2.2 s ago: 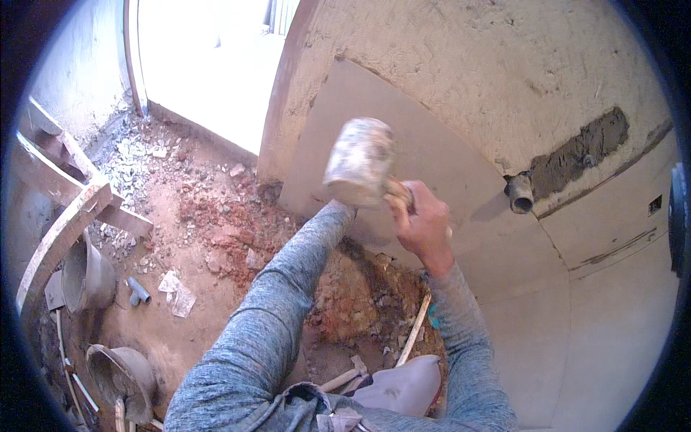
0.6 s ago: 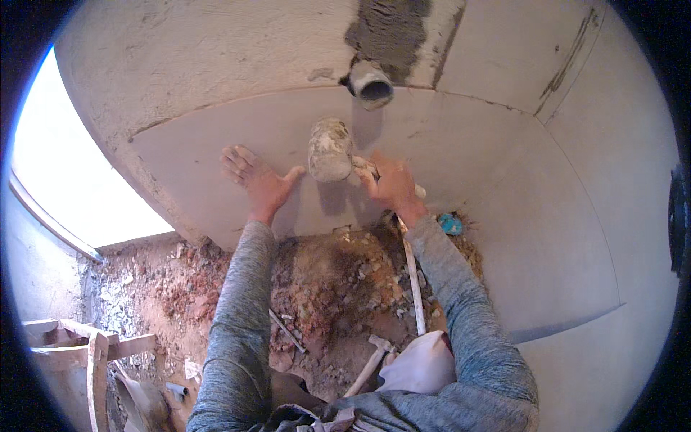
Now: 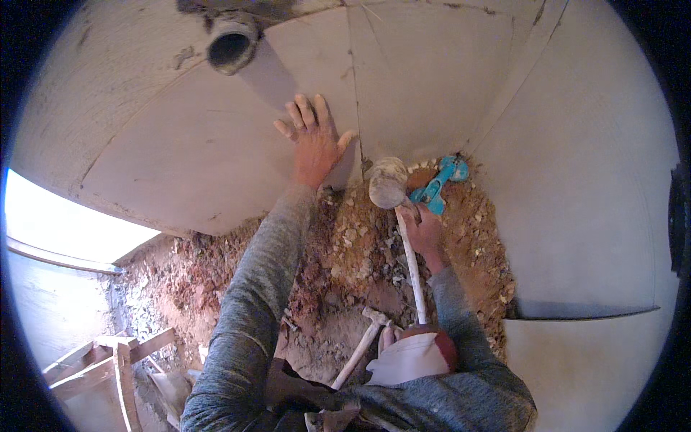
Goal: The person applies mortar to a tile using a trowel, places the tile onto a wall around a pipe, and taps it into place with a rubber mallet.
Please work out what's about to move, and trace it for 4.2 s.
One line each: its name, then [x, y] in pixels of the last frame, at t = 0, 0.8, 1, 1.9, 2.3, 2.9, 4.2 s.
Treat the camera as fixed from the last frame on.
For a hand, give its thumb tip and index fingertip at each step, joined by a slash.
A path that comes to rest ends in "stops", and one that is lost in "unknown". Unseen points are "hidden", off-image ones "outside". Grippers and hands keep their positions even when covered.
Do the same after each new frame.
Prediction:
rubber mallet with wooden handle: [389, 184] [366, 208] [362, 182] [333, 86] [335, 80] [428, 194] [465, 248]
left hand: [352, 134]/[317, 99] [351, 120]/[313, 89] [330, 101]/[289, 73] [312, 106]/[285, 83] [317, 97]/[284, 72] [325, 109]/[298, 74] [265, 292]/[256, 296]
right hand: [404, 210]/[412, 205] [395, 222]/[404, 212] [393, 199]/[403, 187] [365, 111]/[370, 101] [376, 102]/[378, 93] [446, 220]/[456, 216] [307, 321]/[306, 311]

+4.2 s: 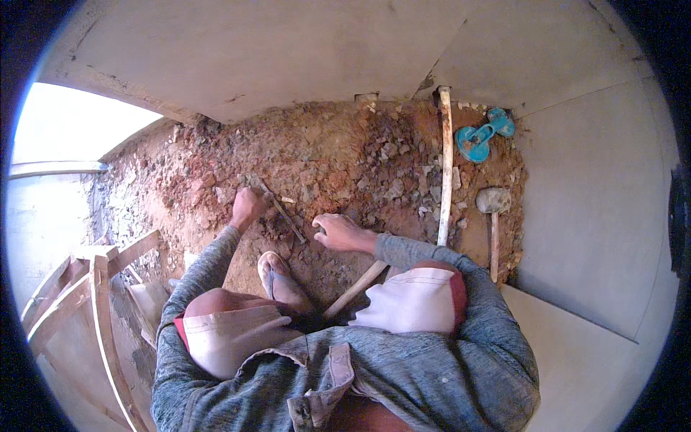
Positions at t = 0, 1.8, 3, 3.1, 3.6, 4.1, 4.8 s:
thin metal chisel: [282, 211] [379, 120] [381, 116] [382, 117] [385, 117] [376, 117] [384, 109]
left hand: [272, 195]/[259, 199] [237, 131]/[239, 133] [208, 100]/[182, 104] [206, 101]/[181, 106] [210, 100]/[185, 106] [212, 98]/[182, 105] [212, 98]/[179, 111]
right hand: [316, 236]/[317, 224] [377, 131]/[371, 131] [389, 133]/[383, 133] [383, 135]/[376, 136] [390, 135]/[387, 136] [373, 130]/[370, 133] [388, 117]/[387, 120]

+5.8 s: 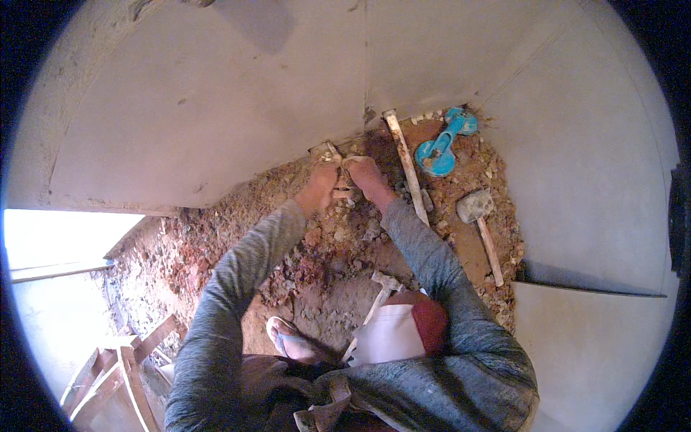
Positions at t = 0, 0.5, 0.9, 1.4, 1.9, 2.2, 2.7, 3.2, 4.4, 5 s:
rubber mallet with wooden handle: [475, 207] [468, 205] [461, 185] [373, 154] [371, 143] [376, 160] [360, 140] [355, 161] [353, 153] [362, 146]
thin metal chisel: [336, 154] [326, 159] [339, 159] [339, 159] [340, 159] [338, 155] [330, 159] [328, 159] [326, 155] [332, 170]
left hand: [340, 162]/[346, 170] [338, 194]/[338, 190] [342, 190]/[342, 189] [356, 176]/[358, 177] [351, 175]/[355, 178] [352, 167]/[358, 177] [338, 171]/[338, 181] [335, 170]/[330, 175] [330, 169]/[325, 171] [337, 127]/[325, 142]
right hand: [342, 162]/[342, 168] [478, 222]/[489, 216] [464, 211]/[470, 204] [399, 151]/[398, 143] [391, 137]/[398, 125] [393, 142]/[400, 131] [384, 140]/[393, 133] [377, 155]/[396, 143] [377, 149]/[387, 147] [382, 150]/[391, 144]

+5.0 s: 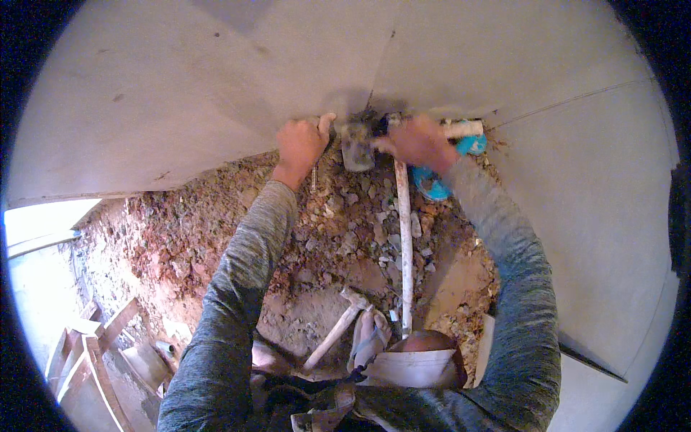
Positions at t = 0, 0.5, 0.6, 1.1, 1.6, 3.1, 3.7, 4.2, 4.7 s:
rubber mallet with wooden handle: [358, 146] [349, 147] [355, 151] [354, 198] [360, 217] stops
left hand: [332, 117]/[314, 131] [331, 115]/[313, 131] [333, 117]/[314, 131] [333, 114]/[315, 127] [329, 127]/[311, 130] [250, 227]/[246, 212] [285, 187]/[270, 172] [344, 100]/[316, 104] [346, 100]/[318, 105]
right hand: [382, 155]/[393, 149] [376, 160]/[389, 154] [379, 161]/[391, 155] [380, 202]/[401, 196] [371, 128]/[363, 128] [511, 276]/[505, 246] [422, 270]/[444, 259] [403, 257]/[437, 246] [408, 249]/[418, 227]

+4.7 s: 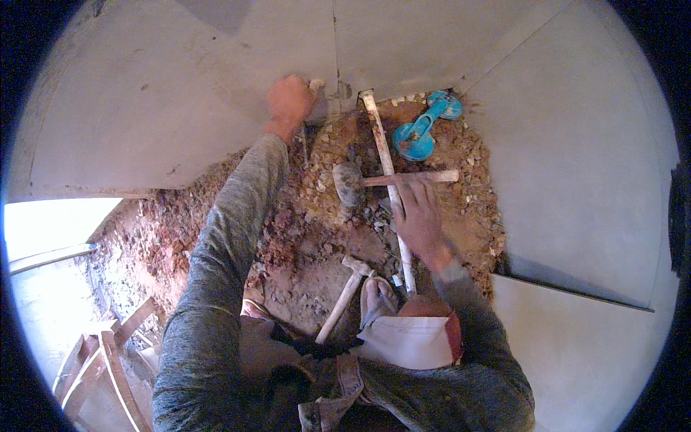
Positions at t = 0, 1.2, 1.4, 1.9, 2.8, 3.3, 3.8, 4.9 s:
rubber mallet with wooden handle: [349, 184] [346, 150] [334, 148] [334, 117] [337, 122] [333, 137] [340, 139] [331, 135]
left hand: [322, 87]/[300, 95] [320, 74]/[302, 83] [317, 73]/[292, 94] [322, 70]/[299, 93] [321, 65]/[299, 80] [324, 67]/[301, 82] [339, 67]/[327, 76] [323, 64]/[303, 80]
right hand: [396, 207]/[402, 185] [394, 161]/[397, 150] [387, 143]/[394, 131] [373, 117]/[376, 106] [370, 123]/[378, 111] [369, 119]/[370, 112] [380, 137]/[406, 128] [363, 126]/[366, 117]

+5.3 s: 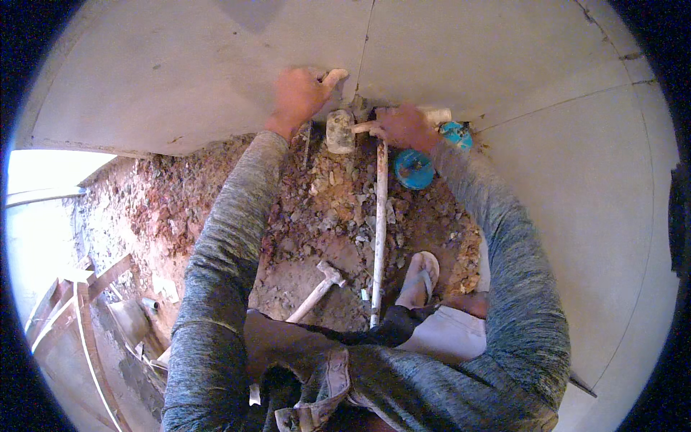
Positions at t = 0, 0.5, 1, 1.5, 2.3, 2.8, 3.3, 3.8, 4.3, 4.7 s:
rubber mallet with wooden handle: [341, 131] [330, 148] [332, 133] [333, 150] [335, 133] [338, 151] [366, 120] [401, 125] [379, 126] [345, 142]
left hand: [346, 75]/[318, 85] [346, 76]/[319, 83] [344, 77]/[314, 87] [338, 69]/[248, 65] [339, 72]/[240, 67] [342, 71]/[241, 66] [323, 101]/[296, 103] [336, 123]/[341, 116] [324, 105]/[336, 100] [342, 103]/[347, 93]
right hand: [373, 133]/[382, 124] [365, 143]/[377, 133] [363, 138]/[377, 125] [367, 146]/[379, 133] [368, 141]/[370, 128] [372, 143]/[381, 130] [407, 129]/[418, 118] [438, 140]/[448, 133] [425, 141]/[436, 129] [400, 138]/[407, 121]

